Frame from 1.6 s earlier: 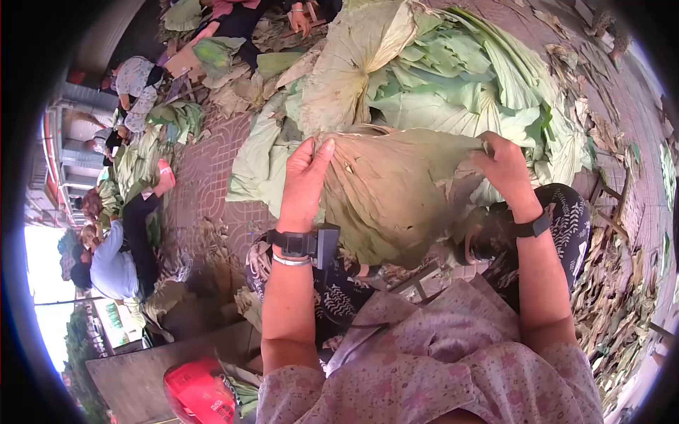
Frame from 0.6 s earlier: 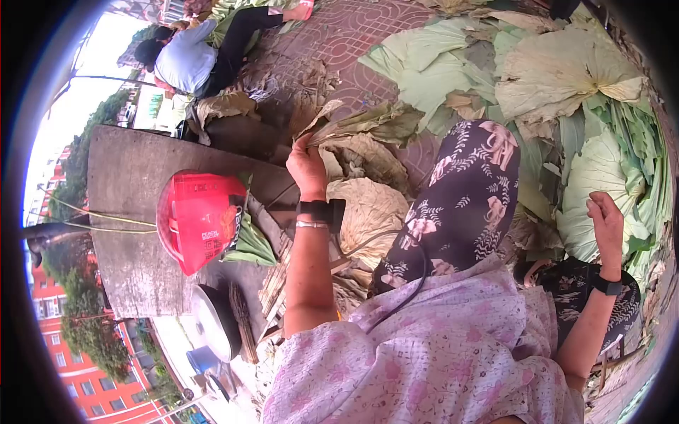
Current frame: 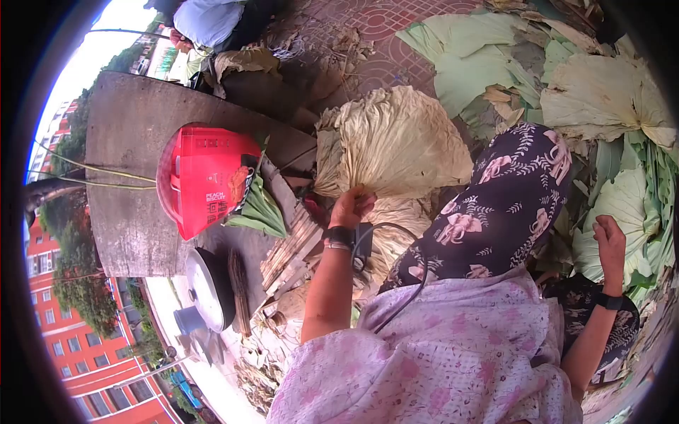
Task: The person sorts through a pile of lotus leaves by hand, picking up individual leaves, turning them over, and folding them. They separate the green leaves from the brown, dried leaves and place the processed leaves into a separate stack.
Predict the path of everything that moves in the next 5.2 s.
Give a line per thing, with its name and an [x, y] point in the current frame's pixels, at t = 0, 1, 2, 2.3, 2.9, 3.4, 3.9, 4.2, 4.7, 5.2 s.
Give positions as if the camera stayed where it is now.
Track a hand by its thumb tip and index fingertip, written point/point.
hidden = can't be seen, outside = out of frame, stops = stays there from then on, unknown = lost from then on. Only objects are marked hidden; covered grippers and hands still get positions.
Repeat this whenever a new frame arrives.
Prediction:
dried brown lotus leaf: [398, 143] [384, 185] hidden hidden hidden hidden hidden hidden hidden hidden
bunch of folded green lotus leaves: [672, 221] [672, 221] [672, 221] [672, 221] [677, 196] hidden [668, 211] [660, 212] [664, 218] [668, 226]
left hand: [355, 187]/[362, 189] [387, 210]/[370, 199] [646, 190]/[644, 186] [622, 214]/[622, 208] [613, 215]/[614, 207] [642, 214]/[636, 200] [646, 201]/[650, 190] [637, 209]/[644, 197] [638, 215]/[647, 204] [648, 186]/[653, 184]
right hand: [598, 224]/[598, 220] [583, 230]/[586, 226] [670, 234]/[677, 253] unknown

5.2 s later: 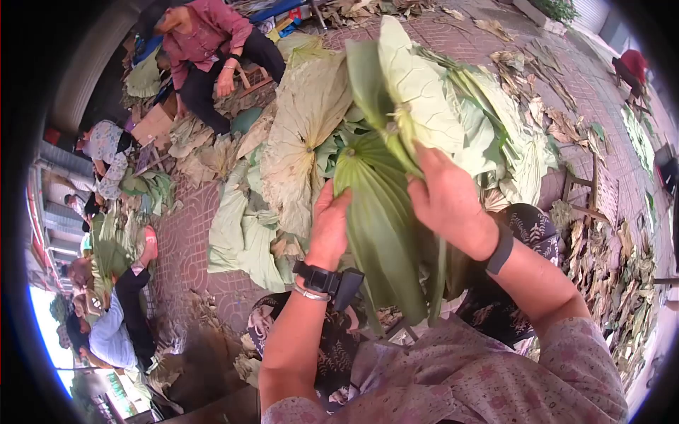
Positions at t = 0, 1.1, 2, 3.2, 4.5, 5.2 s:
bunch of folded green lotus leaves: [401, 159] [380, 173] [318, 203] [211, 244] stops
left hand: [348, 190]/[351, 174] [327, 202]/[336, 194] [181, 259]/[191, 236] [388, 270]/[385, 245] [405, 262]/[400, 251] [400, 269]/[398, 253]
right hand: [420, 178]/[419, 146] [389, 212]/[383, 171] [389, 179]/[376, 159] [397, 167]/[391, 156] [502, 142]/[507, 127] [499, 122]/[503, 115]

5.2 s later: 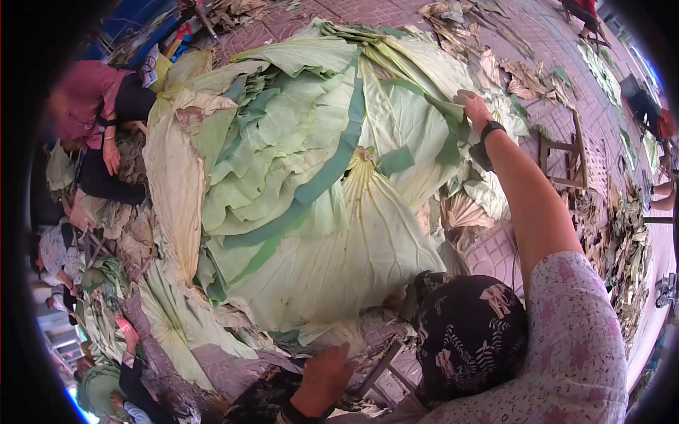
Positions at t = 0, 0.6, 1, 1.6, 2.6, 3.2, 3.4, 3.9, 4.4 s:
bundle of pale green lotus leaves: [419, 72] [415, 65] [447, 118] [352, 265] [384, 236] [360, 202] [343, 216] [150, 276] [170, 317]
left hand: [354, 367]/[347, 348] [352, 372]/[344, 351] [354, 378]/[343, 352] [253, 348]/[289, 328] [326, 384]/[334, 368] [330, 391]/[260, 365] [280, 418]/[215, 383] [106, 410]/[103, 402] [167, 373]/[175, 361]
right hand: [450, 103]/[453, 90] [445, 92]/[443, 89] [473, 147]/[475, 143] outside/[332, 413] [360, 361]/[357, 350] [334, 396]/[322, 366] outside/[294, 395] outside/[298, 411] outside/[292, 421]

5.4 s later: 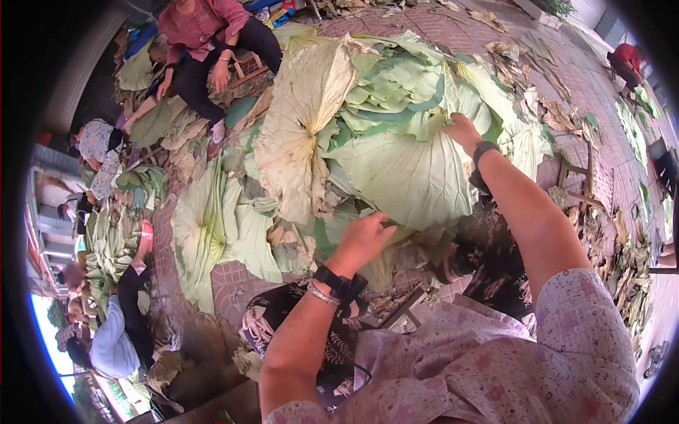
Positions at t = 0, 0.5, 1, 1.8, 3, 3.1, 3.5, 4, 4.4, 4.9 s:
broad pale green lotus leaf: [408, 175] [406, 176] [406, 175] [343, 187] [131, 353] [127, 358] [169, 231] [232, 236] stops
fan-shaped green lotus leaf: hidden hidden hidden [422, 133] [422, 133] [422, 133] [422, 133] [422, 133] [434, 136] [436, 99]
left hand: [395, 229]/[386, 220] [391, 231]/[383, 218] [385, 218]/[378, 209] [328, 206]/[333, 193] [141, 331]/[133, 346] [139, 315]/[127, 332] [189, 213]/[166, 213] [259, 233]/[251, 218] [347, 220]/[340, 188] [404, 186]/[382, 137]
right hand: [442, 130]/[450, 118] [434, 119]/[447, 110] [432, 103]/[438, 101] [352, 267]/[341, 242] [375, 180]/[370, 171] [375, 182]/[370, 172] [373, 192]/[369, 184] [432, 146]/[441, 147] [439, 148]/[445, 154] [445, 88]/[453, 74]

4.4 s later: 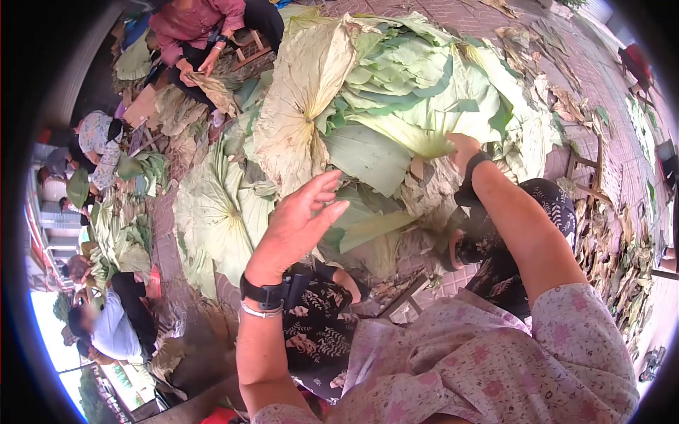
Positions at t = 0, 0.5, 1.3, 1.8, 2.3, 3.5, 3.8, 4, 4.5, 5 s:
fan-shaped green lotus leaf: [440, 119] [451, 79] [237, 166] [144, 216] [196, 234] stops
folded green lotus leaf with dark edge: [496, 83] [496, 83] [496, 83] [496, 83] [496, 83] [496, 69] [505, 67] [489, 76] [466, 149] [480, 145]
left hand: [346, 208]/[339, 173] [407, 172]/[384, 119] [152, 198]/[153, 180] [196, 203]/[206, 213] [311, 178]/[305, 167] [383, 203]/[381, 187] [390, 189]/[386, 176] [371, 140]/[382, 151] [398, 185]/[403, 170] [407, 168]/[404, 168]
right hand: [446, 131]/[452, 138] [454, 69]/[463, 54] [479, 36]/[464, 11] [398, 86]/[381, 60] [385, 146]/[379, 136] [505, 97]/[506, 97] [480, 63]/[478, 64] [432, 99]/[432, 98] [417, 147]/[432, 139] [429, 168]/[431, 149]

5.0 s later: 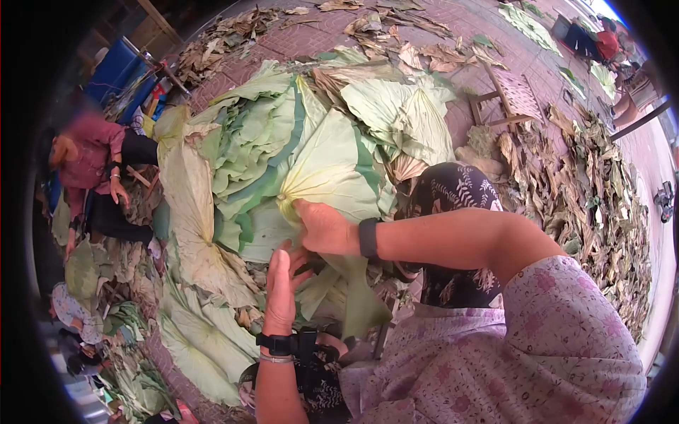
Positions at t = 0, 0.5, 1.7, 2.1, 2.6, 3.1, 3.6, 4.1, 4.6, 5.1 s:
folded green lotus leaf with dark edge: [331, 191] [333, 239] [322, 194] [324, 195] [316, 200] [192, 223] [233, 303] [218, 345] [151, 336] [174, 369]
folded light green lotus leaf: [393, 111] hidden [387, 107] [384, 101] [383, 75] [311, 97] [203, 242] [181, 322] [132, 334] [173, 380]
left hand: [281, 252]/[290, 243] [294, 261]/[293, 248] [301, 258]/[299, 248] [302, 260]/[300, 249] [302, 266]/[299, 248] [222, 270]/[215, 251] [222, 265]/[237, 247] [218, 285]/[219, 269] [141, 373]/[158, 362] [191, 326]/[194, 320]
right hand: [306, 234]/[300, 214] [296, 153]/[285, 147] [416, 144]/[418, 137] [405, 135]/[402, 122] [422, 64]/[420, 66] [347, 50]/[350, 47] [267, 276]/[245, 251] [246, 205]/[230, 197] [250, 213]/[232, 203] [262, 250]/[253, 244]

